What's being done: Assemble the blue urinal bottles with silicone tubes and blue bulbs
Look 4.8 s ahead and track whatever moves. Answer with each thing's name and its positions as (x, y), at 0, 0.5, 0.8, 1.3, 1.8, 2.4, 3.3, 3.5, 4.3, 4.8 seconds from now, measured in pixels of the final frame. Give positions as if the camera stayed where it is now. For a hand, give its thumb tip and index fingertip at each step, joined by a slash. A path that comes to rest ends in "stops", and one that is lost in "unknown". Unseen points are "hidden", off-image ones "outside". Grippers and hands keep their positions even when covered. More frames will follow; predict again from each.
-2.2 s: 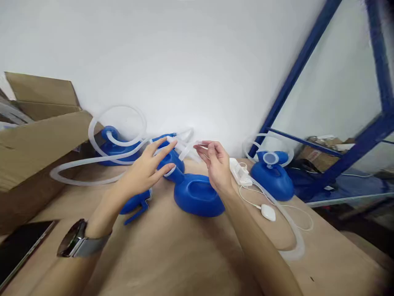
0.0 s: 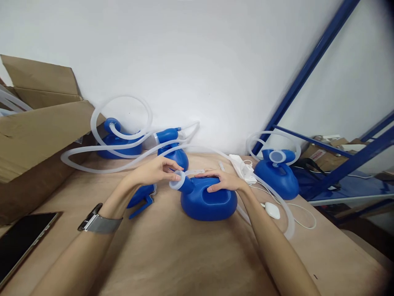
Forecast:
translucent silicone tube: (271, 192) (272, 187) (271, 186) (264, 181) (258, 176) (259, 182) (262, 184) stops
translucent bottle cap with strap: (177, 180) (179, 184) (181, 186) (180, 185) (181, 186) (179, 186) (176, 189) (177, 187) (178, 179) (179, 180)
left hand: (183, 179)/(183, 175) (188, 176)/(184, 176) (192, 179)/(182, 179) (189, 183)/(191, 181) (192, 178)/(191, 181) (180, 180)/(183, 184) (194, 179)/(198, 174) (193, 183)/(189, 191) (187, 183)/(187, 189) (185, 185)/(189, 190)
right hand: (206, 192)/(194, 177) (204, 194)/(195, 180) (204, 194)/(196, 183) (206, 194)/(196, 184) (205, 194)/(195, 184) (208, 195)/(198, 182) (204, 195)/(194, 180) (202, 196)/(190, 178) (186, 187)/(180, 186) (186, 188)/(181, 189)

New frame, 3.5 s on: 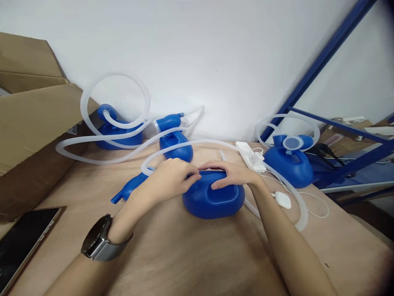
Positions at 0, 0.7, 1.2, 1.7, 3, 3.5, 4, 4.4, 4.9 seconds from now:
blue urinal bottle: (213, 196) (217, 201) (215, 203) (216, 201) (223, 210) stops
blue bulb with handle: (132, 187) (132, 187) (132, 187) (132, 187) (135, 191) (136, 181) (137, 163) (139, 137) (142, 139)
translucent silicone tube: (277, 176) (277, 176) (277, 176) (277, 176) (292, 187) (279, 183) (281, 157) hidden hidden
translucent bottle cap with strap: (182, 183) (184, 174) (185, 175) (184, 170) (178, 183) stops
metal wire hose clamp: hidden hidden hidden hidden hidden (252, 125) (218, 172) (216, 176) (221, 170)
left hand: (199, 176)/(196, 184) (193, 177)/(193, 183) (191, 179)/(196, 183) (188, 173)/(194, 156) (146, 194)/(153, 159) unknown
right hand: (210, 189)/(196, 169) (192, 181)/(185, 179) (192, 182)/(186, 182) (192, 181)/(186, 178) (224, 164)/(222, 165) (251, 128)/(242, 137) (222, 179)/(206, 169) (224, 181)/(213, 183) (217, 177)/(200, 158)

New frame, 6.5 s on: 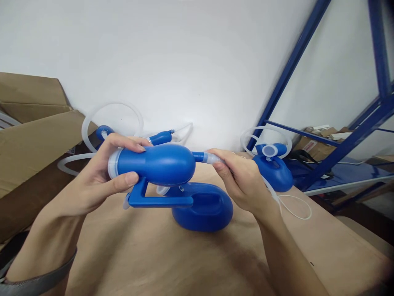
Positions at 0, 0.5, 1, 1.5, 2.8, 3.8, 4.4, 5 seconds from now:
blue bulb with handle: (157, 165) (152, 173) (160, 176) (136, 147) (158, 161) (163, 162) (162, 165) (151, 156)
translucent silicone tube: (268, 186) (266, 185) (266, 190) (235, 176) (246, 186) (247, 191) (246, 197) (237, 187)
metal wire hose clamp: hidden hidden hidden (197, 139) (200, 158) (198, 161) (194, 162) (182, 151)
left hand: (137, 172)/(139, 153) (150, 183)/(136, 167) (166, 196)/(151, 178) (138, 153)/(123, 135) (160, 168)/(151, 150) (166, 168)/(155, 152) (163, 172)/(158, 156) (157, 162)/(146, 147)
right hand: (215, 161)/(204, 156) (208, 171)/(198, 165) (207, 168)/(196, 166) (197, 163)/(187, 163) (196, 160)/(200, 176) (198, 155)/(195, 171) (192, 162)/(198, 174) (192, 154)/(189, 166)

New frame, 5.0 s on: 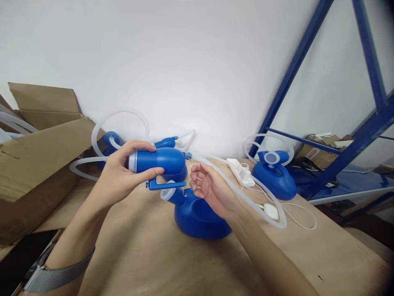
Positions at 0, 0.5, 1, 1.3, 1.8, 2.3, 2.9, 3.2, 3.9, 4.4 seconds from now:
blue urinal bottle: (201, 216) (201, 216) (201, 216) (201, 216) (204, 214) (209, 216) (213, 224) (237, 220) (209, 171) (199, 167)
blue bulb with handle: (159, 162) (168, 167) (169, 169) (169, 169) (137, 158) (201, 187) (211, 183) (218, 180) (202, 150) (198, 146)
translucent silicone tube: (240, 192) (248, 202) (253, 205) (253, 205) (200, 170) (219, 156) (226, 152) (231, 154) (235, 121) (232, 123)
translucent bottle cap with strap: (167, 193) (167, 193) (167, 193) (167, 193) (167, 193) (170, 188) (172, 183) (174, 160) hidden hidden
metal wire hose clamp: (187, 157) (195, 167) (199, 168) (201, 168) (167, 156) hidden hidden hidden hidden hidden
left hand: (164, 168)/(154, 153) (169, 175)/(162, 159) (167, 175)/(162, 160) (167, 177)/(162, 159) (143, 161)/(132, 147) (192, 193)/(196, 181) (199, 196)/(208, 193) (203, 208)/(219, 183) (192, 225)/(214, 198) unknown
right hand: (197, 160)/(194, 172) (196, 160)/(200, 173) (198, 166)/(210, 179) (202, 168)/(212, 180) (201, 202)/(199, 187) (211, 209)/(218, 205) (212, 209)/(217, 205) (230, 196)/(236, 195) (204, 160)/(210, 161) (200, 157)/(205, 155)

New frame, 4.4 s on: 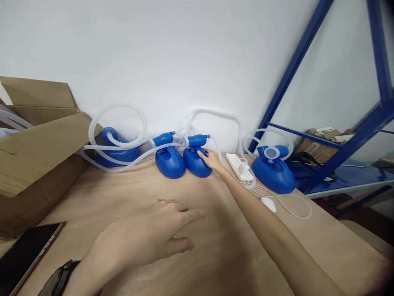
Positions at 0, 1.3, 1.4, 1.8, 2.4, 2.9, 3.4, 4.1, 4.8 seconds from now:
blue bulb with handle: (196, 141) (203, 148) stops
translucent silicone tube: (231, 118) (241, 127) stops
blue urinal bottle: (274, 175) hidden hidden (222, 207) (173, 205) (174, 208) (176, 205) (178, 208) (176, 205)
blue bulb with handle: (272, 153) hidden hidden hidden (166, 192) (176, 189) (180, 183) (181, 185) (178, 182)
translucent silicone tube: (266, 130) hidden hidden hidden hidden hidden (106, 189) (104, 186) (102, 186)
translucent bottle cap with strap: hidden hidden hidden (174, 158) (135, 190) (150, 177) (152, 173) (152, 176) (143, 174)

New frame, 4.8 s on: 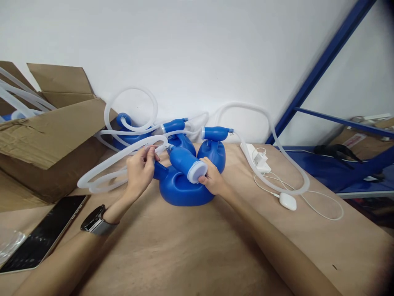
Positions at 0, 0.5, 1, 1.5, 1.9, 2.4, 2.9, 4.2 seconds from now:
translucent silicone tube: (111, 162) (102, 148) (119, 159) stops
translucent bottle cap with strap: (151, 155) (135, 149) (129, 201) stops
white sealing ring: hidden (152, 166) (152, 166) (158, 163) (158, 163) (158, 163) (158, 161) (167, 204)
left hand: (151, 146)/(156, 148) (142, 150)/(143, 146) (145, 183)/(152, 163) (164, 168)/(152, 170) (166, 170)/(153, 170) (165, 167)/(151, 168) (168, 163)/(153, 167) (163, 212)/(165, 208)
right hand: (199, 177)/(197, 173) (201, 177)/(197, 172) (205, 175)/(202, 170) (205, 174)/(202, 170) (207, 175)/(203, 170) (205, 176)/(199, 168) (207, 175)/(201, 170) (203, 174)/(199, 150)

